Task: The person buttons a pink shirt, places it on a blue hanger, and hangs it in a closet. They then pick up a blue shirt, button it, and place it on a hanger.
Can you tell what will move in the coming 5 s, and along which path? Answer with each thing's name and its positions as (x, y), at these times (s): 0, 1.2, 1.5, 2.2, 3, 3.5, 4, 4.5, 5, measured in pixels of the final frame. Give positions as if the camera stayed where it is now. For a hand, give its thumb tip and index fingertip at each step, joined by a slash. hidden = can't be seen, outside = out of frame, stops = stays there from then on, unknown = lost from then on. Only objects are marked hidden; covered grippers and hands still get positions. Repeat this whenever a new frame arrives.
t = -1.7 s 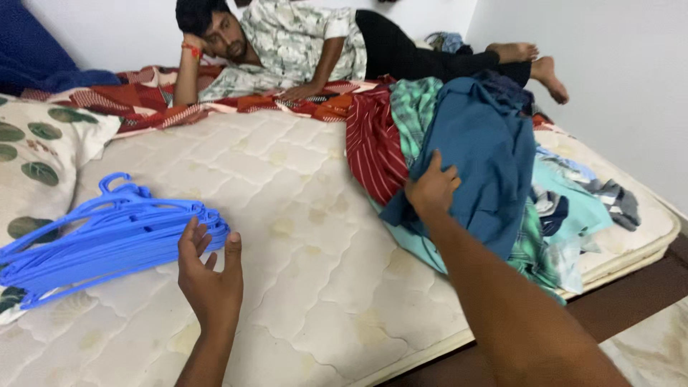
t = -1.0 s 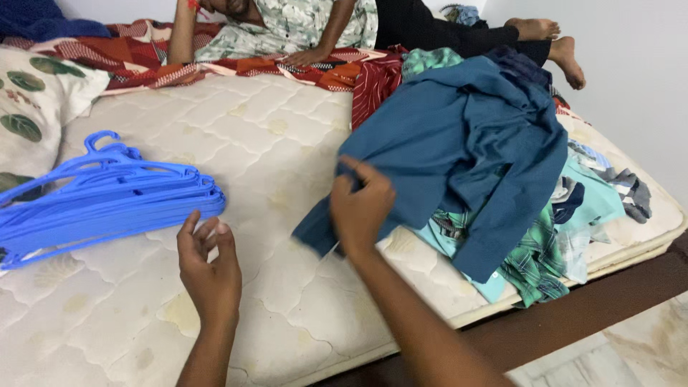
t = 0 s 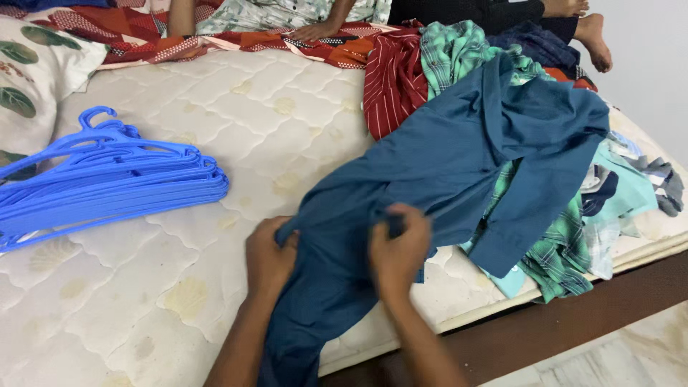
dark teal button-up shirt: (419, 188) (353, 231) (363, 235) (284, 226) (239, 214) (251, 252) (281, 305) (282, 312) (273, 301)
left hand: (296, 231)/(293, 218) (310, 193)/(296, 188) (351, 207)/(330, 213) (68, 54)/(43, 38) unknown
right hand: (383, 228)/(393, 216) (378, 169)/(403, 137) (388, 166)/(391, 145) (330, 54)/outside unknown

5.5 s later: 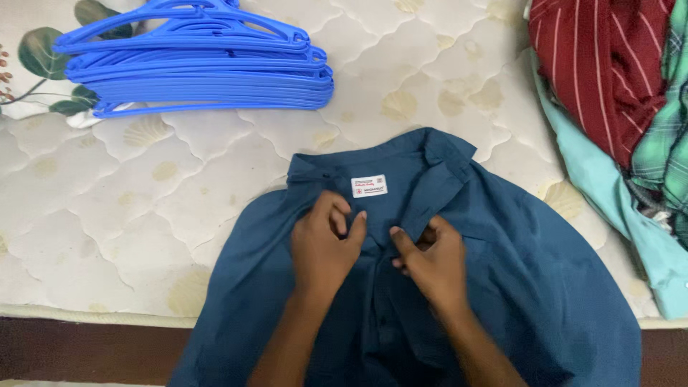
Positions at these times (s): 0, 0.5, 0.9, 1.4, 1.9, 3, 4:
dark teal button-up shirt: (382, 279) (385, 283) (384, 288) (382, 288) (389, 293) (384, 283) (385, 247)
left hand: (365, 216)/(344, 211) (375, 252)/(381, 240) (368, 242)/(371, 245) (373, 243)/(374, 243) (381, 256)/(376, 254) (298, 200)/(287, 205) (327, 167)/(288, 126)
right hand: (394, 232)/(405, 240) (392, 234)/(410, 228) (374, 246)/(390, 250) (380, 262)/(394, 240) (397, 254)/(403, 228) (444, 208)/(462, 184) (444, 149)/(465, 107)

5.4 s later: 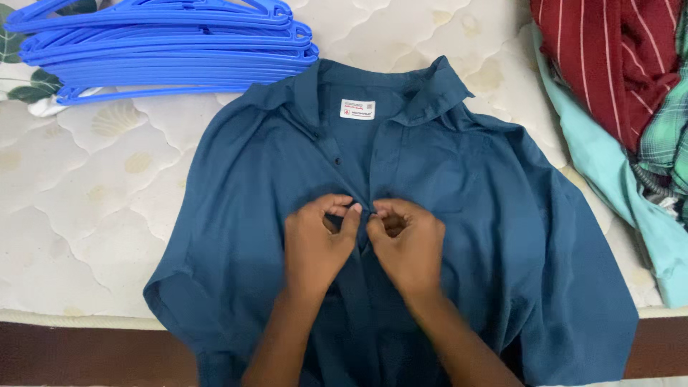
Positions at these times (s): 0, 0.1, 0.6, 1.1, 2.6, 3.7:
left hand: (359, 208)/(350, 200) (363, 208)/(353, 204) (366, 210)/(362, 213) (367, 210)/(363, 213) (353, 197)/(354, 202) (368, 206)/(344, 210)
right hand: (374, 216)/(378, 202) (375, 214)/(376, 205) (374, 212)/(382, 200) (375, 212)/(394, 190) (391, 206)/(410, 188) (375, 240)/(379, 240)

